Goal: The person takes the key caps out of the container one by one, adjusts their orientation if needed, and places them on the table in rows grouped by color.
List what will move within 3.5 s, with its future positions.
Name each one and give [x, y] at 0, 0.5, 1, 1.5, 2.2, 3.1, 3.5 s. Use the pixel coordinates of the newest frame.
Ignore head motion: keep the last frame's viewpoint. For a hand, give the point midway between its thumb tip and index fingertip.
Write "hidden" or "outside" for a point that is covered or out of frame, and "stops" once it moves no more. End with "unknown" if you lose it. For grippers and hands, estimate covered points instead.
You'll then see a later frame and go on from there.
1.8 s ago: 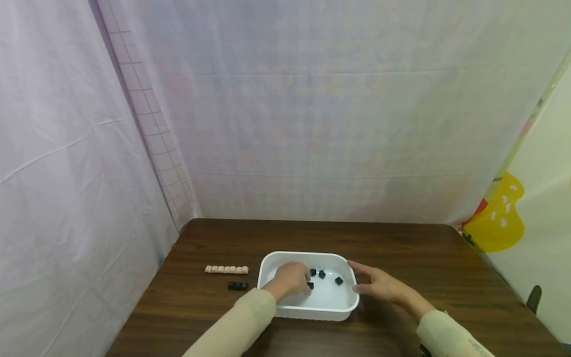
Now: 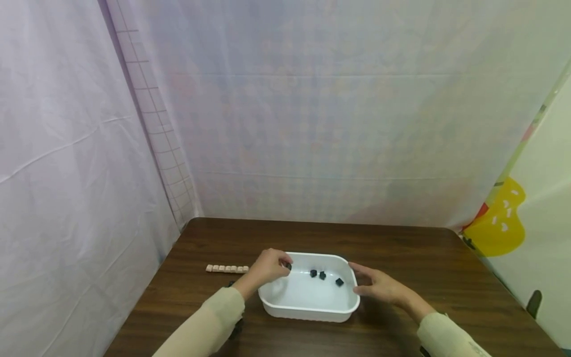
black key cap: [289, 267] [272, 260] [249, 260] [228, 271] [225, 284] stops
left hand: [298, 265] [282, 259] [259, 259] [238, 270] [234, 283] [241, 274] [267, 259]

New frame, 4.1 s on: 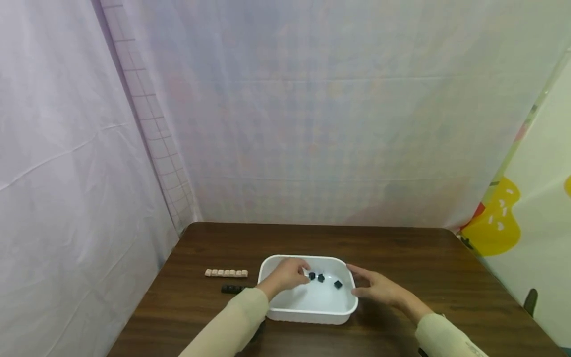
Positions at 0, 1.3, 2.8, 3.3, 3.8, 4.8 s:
black key cap: [311, 276] [304, 282] [298, 286] [298, 285] [299, 279] [260, 259]

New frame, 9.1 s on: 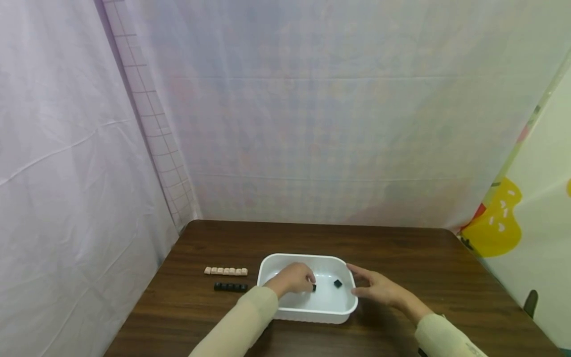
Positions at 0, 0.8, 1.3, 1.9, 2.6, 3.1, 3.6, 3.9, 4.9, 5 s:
black key cap: [314, 288] [314, 289] [301, 283] [303, 282] [304, 287] [305, 286] [303, 279] [298, 273] [222, 264] [214, 270]
left hand: [320, 283] [321, 289] [308, 281] [309, 275] [308, 286] [311, 285] [310, 278] [306, 272] [234, 263] [226, 269]

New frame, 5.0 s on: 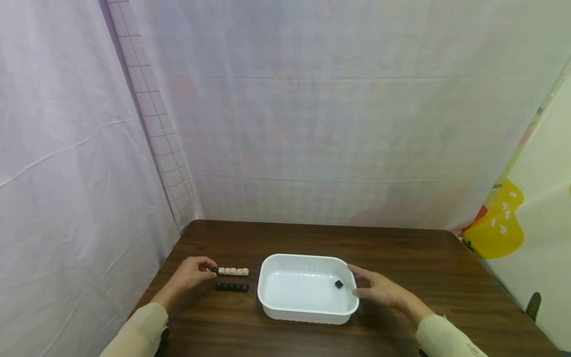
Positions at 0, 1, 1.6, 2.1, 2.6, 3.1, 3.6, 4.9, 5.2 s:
black key cap: [215, 270] [212, 284] stops
black key cap: [338, 285] [338, 285] [338, 285] [338, 285] [338, 285] [336, 289] [332, 292] [310, 282] [309, 285]
left hand: [227, 268] [223, 282] [246, 262] [307, 263] [340, 278] [341, 285] [337, 289] [317, 282] [315, 281]

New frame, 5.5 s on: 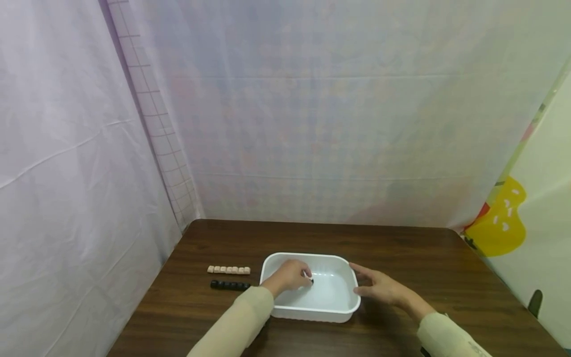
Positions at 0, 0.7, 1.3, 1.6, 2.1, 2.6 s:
black key cap: [311, 281] [309, 280] [301, 269] [285, 263] [251, 260] [215, 269]
left hand: [317, 280] [317, 280] [310, 270] [295, 262] [262, 258] [229, 266]

